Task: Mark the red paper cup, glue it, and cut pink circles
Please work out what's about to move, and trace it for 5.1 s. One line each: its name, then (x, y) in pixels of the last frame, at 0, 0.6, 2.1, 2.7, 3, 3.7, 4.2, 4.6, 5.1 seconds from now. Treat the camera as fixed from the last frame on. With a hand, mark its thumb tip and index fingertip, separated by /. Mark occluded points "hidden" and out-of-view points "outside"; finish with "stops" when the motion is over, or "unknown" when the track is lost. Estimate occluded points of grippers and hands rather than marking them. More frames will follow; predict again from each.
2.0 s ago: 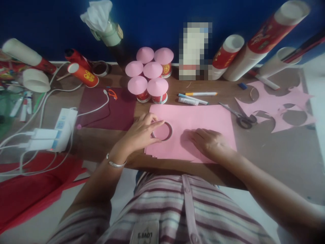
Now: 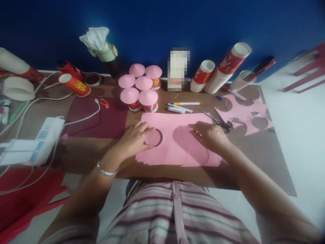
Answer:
white marker with teal end: (182, 108) (182, 108) (208, 111) (196, 120) (189, 123) (159, 122) (143, 123) (138, 124) (138, 128)
light blue marker cap: (171, 105) (171, 105) (173, 121) (169, 117) stops
left hand: (151, 145)/(156, 131) (150, 145)/(157, 130) (171, 120)/(168, 122) (163, 160)/(168, 145) (167, 164)/(167, 142) (170, 168)/(166, 139) stops
right hand: (192, 130)/(189, 127) (195, 112)/(193, 112) (215, 108)/(216, 110) (202, 119)/(203, 119) (197, 122)/(198, 121) (164, 116)/(165, 119) (142, 114)/(150, 119) (130, 117)/(143, 122) (133, 122)/(140, 125)

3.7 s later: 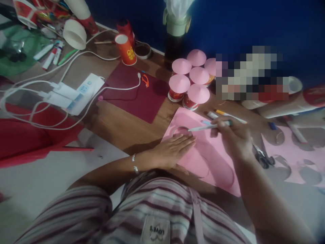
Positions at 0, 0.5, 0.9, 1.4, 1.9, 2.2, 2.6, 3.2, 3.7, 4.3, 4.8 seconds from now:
white marker with teal end: (210, 126) (190, 119) (182, 117) (175, 120) (187, 117) (203, 120) (209, 130) (207, 149) (202, 157) (222, 168) (230, 167)
right hand: (216, 121)/(211, 124) (193, 109)/(192, 116) (178, 107)/(184, 117) (172, 111)/(178, 117) (185, 107)/(188, 115) (202, 111)/(205, 122) (215, 125)/(208, 132) (207, 154)/(204, 149) (201, 166)/(200, 161) (219, 172)/(218, 169) (228, 172)/(225, 170)

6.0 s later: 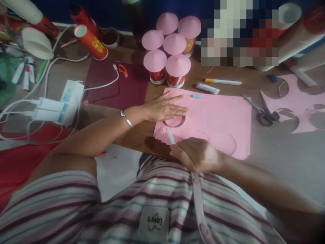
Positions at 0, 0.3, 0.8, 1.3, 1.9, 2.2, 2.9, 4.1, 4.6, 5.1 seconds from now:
white marker with teal end: (172, 138) (165, 133) (163, 133) (168, 133) (189, 136) (202, 134) (212, 138) (145, 126) (152, 123) (153, 122)
left hand: (175, 117)/(186, 114) (174, 115)/(186, 114) (174, 117)/(188, 113) (174, 117)/(187, 114) (174, 117)/(187, 115) (174, 117)/(186, 114) (175, 120)/(189, 113) (148, 125)/(147, 123) (152, 124)/(153, 122) (153, 124)/(154, 121)
right hand: (172, 151)/(175, 148) (164, 145)/(164, 141) (163, 144)/(161, 140) (169, 143)/(169, 140) (190, 142)/(190, 138) (202, 139)/(202, 138) (215, 143)/(212, 142) (173, 127)/(168, 107) stops

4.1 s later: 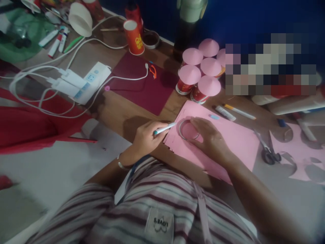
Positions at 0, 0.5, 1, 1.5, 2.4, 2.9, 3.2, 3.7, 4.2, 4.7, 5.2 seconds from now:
white marker with teal end: (164, 129) (170, 128) (171, 128) (168, 135) (174, 148) (162, 128) (181, 116) (205, 105) (207, 106) (208, 113) (211, 117)
light blue marker cap: (214, 117) (214, 117) (214, 117) (214, 117) (214, 117) (214, 117) (214, 117) (214, 117) (236, 116) (234, 120) (233, 123)
left hand: (167, 129)/(166, 127) (170, 129)/(172, 127) (170, 129)/(173, 127) (169, 136)/(170, 134) (172, 149)/(177, 146) (166, 130)/(165, 127) (186, 120)/(184, 115) (216, 105)/(204, 104) (215, 107)/(205, 106) (214, 115)/(207, 113) (215, 118)/(207, 118)
right hand: (187, 138)/(189, 118) (187, 137)/(188, 120) (187, 137)/(188, 121) (189, 137)/(188, 120) (188, 137)/(189, 122) (187, 136)/(189, 119) (200, 135)/(206, 115) (225, 118)/(216, 114) (239, 115)/(235, 115) (240, 120)/(233, 118) (237, 124)/(228, 122)

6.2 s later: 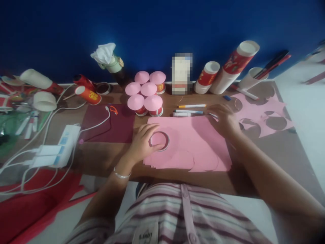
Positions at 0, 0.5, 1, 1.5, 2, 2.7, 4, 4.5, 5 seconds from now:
thin tape roll ring: (159, 141) (151, 138) (150, 139) (139, 138) stops
black-handled scissors: (214, 117) (227, 125) (228, 124) (229, 125) (232, 124) (212, 120) (257, 124) (297, 103) (243, 138)
pink paper sheet with cutouts: (186, 141) (186, 141) (186, 141) (186, 141) (186, 141) (186, 141) (201, 132) (212, 121) (196, 121)
left hand: (162, 143)/(161, 127) (151, 146)/(149, 127) (151, 148)/(149, 128) (141, 145)/(135, 130) (141, 143)/(134, 129) (140, 141)/(136, 129) (158, 140)/(146, 122) (180, 143)/(177, 142) (173, 127)/(173, 127)
right hand: (207, 114)/(203, 113) (224, 125)/(223, 122) (229, 127)/(230, 121) (234, 129)/(230, 127) (236, 132)/(235, 124) (213, 125)/(211, 116) (242, 121)/(247, 118) (285, 100)/(307, 86) (238, 147)/(230, 139)

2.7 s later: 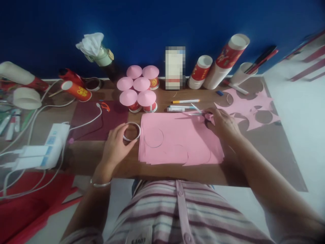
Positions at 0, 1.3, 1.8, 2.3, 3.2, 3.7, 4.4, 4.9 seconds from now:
black-handled scissors: (205, 115) (244, 116) (291, 92) (242, 130) (183, 168) (180, 156) (178, 150) (174, 149)
pink paper sheet with cutouts: (179, 136) (195, 126) (206, 114) (190, 116) (187, 120) (185, 123) (182, 121) (177, 118)
left hand: (135, 138)/(130, 126) (152, 136)/(139, 118) (174, 138)/(171, 138) (167, 122)/(168, 123) unknown
right hand: (206, 120)/(205, 111) (234, 114)/(238, 111) (273, 91)/(292, 77) (229, 138)/(222, 132) (182, 181)/(176, 169) (181, 160)/(174, 160) (179, 155)/(171, 155) (175, 155)/(168, 154)

